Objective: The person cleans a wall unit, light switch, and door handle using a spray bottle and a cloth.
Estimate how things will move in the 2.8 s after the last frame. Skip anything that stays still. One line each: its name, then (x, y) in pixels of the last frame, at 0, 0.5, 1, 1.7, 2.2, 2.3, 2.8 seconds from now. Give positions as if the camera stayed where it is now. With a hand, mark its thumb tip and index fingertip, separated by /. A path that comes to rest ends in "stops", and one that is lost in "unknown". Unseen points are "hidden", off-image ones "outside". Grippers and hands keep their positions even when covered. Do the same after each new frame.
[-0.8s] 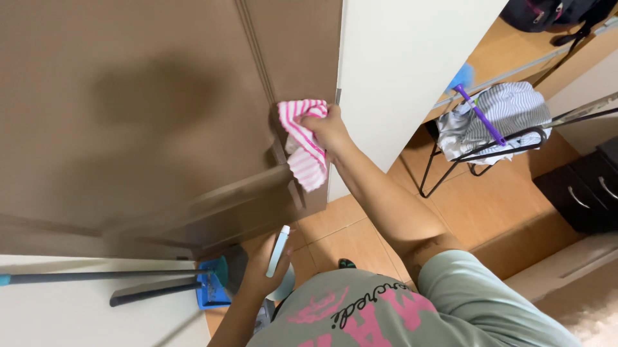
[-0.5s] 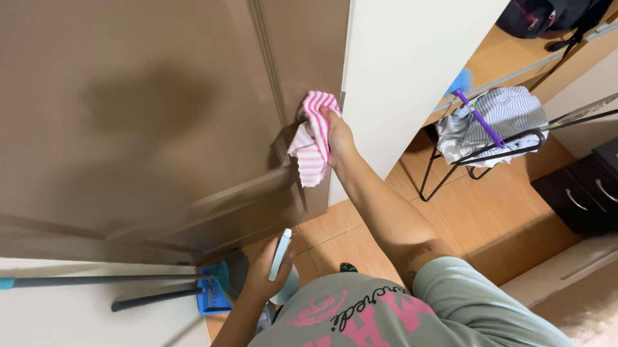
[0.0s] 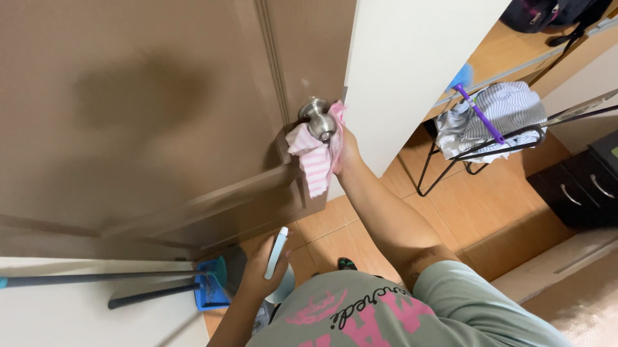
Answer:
pink and white striped cloth: (318, 152) (317, 158) (306, 131) (310, 140) (317, 163) (321, 146) (298, 126)
light blue spray bottle: (279, 267) (287, 262) (293, 257) (285, 261) (275, 266) stops
left hand: (288, 252)/(287, 232) (296, 248)/(295, 228) (301, 243)/(302, 224) (293, 245)/(290, 226) (282, 251)/(278, 231) (277, 253)/(273, 233) (280, 249)/(277, 230)
right hand: (332, 113)/(316, 119) (325, 123)/(316, 121) (301, 120)/(317, 105) (317, 106)/(310, 108) (331, 121)/(320, 125) (325, 124)/(323, 114) (294, 144)/(284, 124)

